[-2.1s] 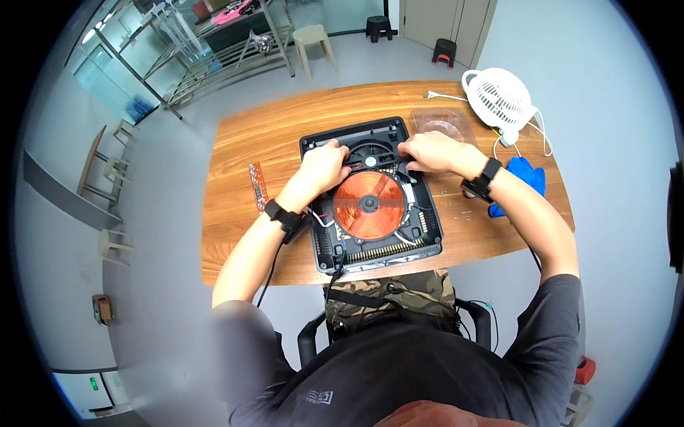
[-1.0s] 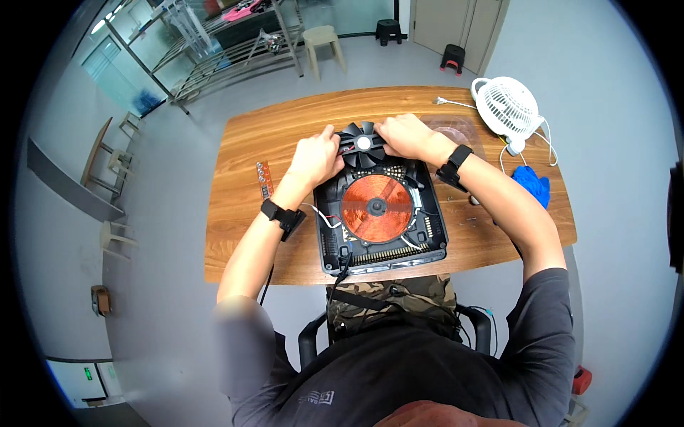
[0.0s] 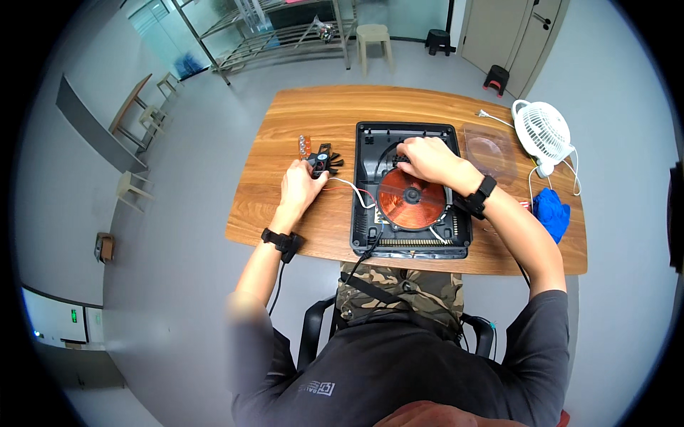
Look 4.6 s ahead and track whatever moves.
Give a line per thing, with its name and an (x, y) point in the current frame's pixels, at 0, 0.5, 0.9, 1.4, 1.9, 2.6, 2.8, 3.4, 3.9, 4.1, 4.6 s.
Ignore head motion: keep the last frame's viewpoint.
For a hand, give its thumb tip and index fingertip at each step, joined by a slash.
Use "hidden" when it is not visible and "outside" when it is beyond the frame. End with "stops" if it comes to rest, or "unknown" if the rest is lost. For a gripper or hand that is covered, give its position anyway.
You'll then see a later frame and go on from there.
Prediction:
screwdriver with red, white and black handle: (524, 205) (524, 205) (524, 205) (524, 205) (520, 205) (516, 206) (514, 207) (547, 175) (472, 153) (467, 146) (465, 147)
left hand: (326, 175)/(308, 177) (335, 184)/(319, 188) (313, 190)/(300, 191) (309, 195)/(298, 187) (346, 208)/(340, 197) (384, 212)/(382, 204) (387, 214)/(385, 207) stops
right hand: (402, 167)/(406, 157) (389, 171)/(393, 162) (345, 169)/(344, 163) (342, 178)/(331, 176) (442, 182)/(441, 171) (522, 216)/(521, 203) (516, 214)/(513, 203) (538, 183)/(544, 171) (456, 167)/(462, 153) (448, 159)/(454, 146) (446, 159)/(453, 149)

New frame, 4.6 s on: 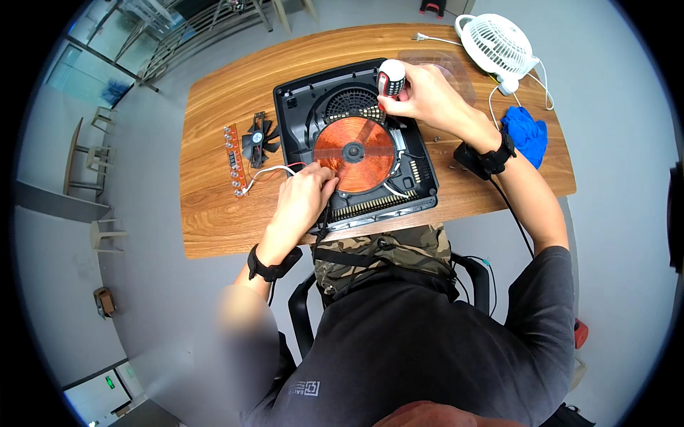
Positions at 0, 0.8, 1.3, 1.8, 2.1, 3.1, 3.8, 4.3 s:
screwdriver with red, white and black handle: (390, 86) (387, 84) (392, 81) (393, 77) (388, 75) (386, 75) (386, 76) (390, 72)
left hand: (335, 181)/(330, 179) (352, 115)/(347, 102) (401, 72)/(391, 60) (399, 63)/(377, 61) (393, 72)/(370, 60) (389, 68)/(359, 66) (383, 62)/(360, 65) (399, 58)/(382, 52)
right hand: (380, 102)/(388, 87) (379, 101)/(382, 84) (381, 98)/(384, 85) (380, 84)/(390, 67) (381, 89)/(386, 72) (377, 84)/(387, 59) (372, 88)/(375, 64) (385, 86)/(390, 65)

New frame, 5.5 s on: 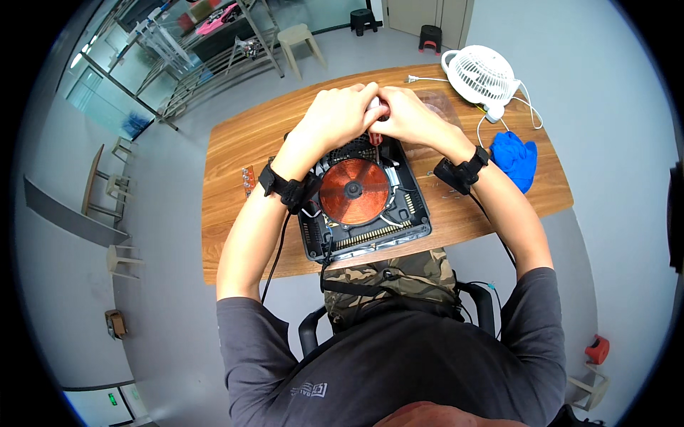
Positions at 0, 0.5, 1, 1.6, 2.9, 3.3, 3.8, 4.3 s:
left hand: (388, 110)/(369, 98) (386, 108)/(367, 98) (382, 111)/(365, 100) (381, 110)/(365, 100) (379, 109)/(354, 100) (381, 107)/(360, 103) (346, 117)/(340, 117) (370, 161)/(369, 149)
right hand: (371, 122)/(377, 105) (372, 126)/(382, 114) (372, 127)/(379, 114) (375, 128)/(376, 116) (368, 127)/(376, 112) (365, 132)/(370, 116) (365, 132)/(374, 122) (369, 129)/(378, 117)

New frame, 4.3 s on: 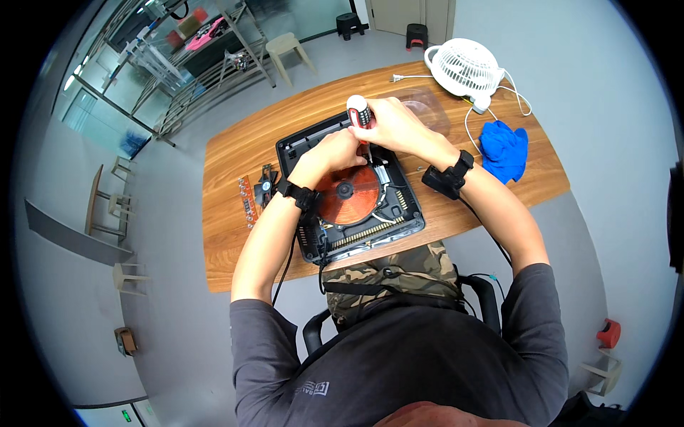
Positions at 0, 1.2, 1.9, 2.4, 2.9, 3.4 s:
screwdriver with red, white and black handle: (361, 117) (454, 116) (466, 117) (344, 141) (324, 195) (321, 193)
small metal screw: (370, 163) (423, 159) (425, 155) hidden hidden hidden
left hand: (360, 161)/(359, 151) (419, 157)/(421, 155) (424, 149)/(425, 143) (331, 123)/(341, 113) (328, 191)/(323, 177) (323, 189)/(316, 178)
right hand: (353, 130)/(362, 118) (443, 124)/(453, 116) (456, 125)/(464, 119) (337, 161)/(342, 145) (325, 210)/(331, 201) (320, 211)/(328, 200)

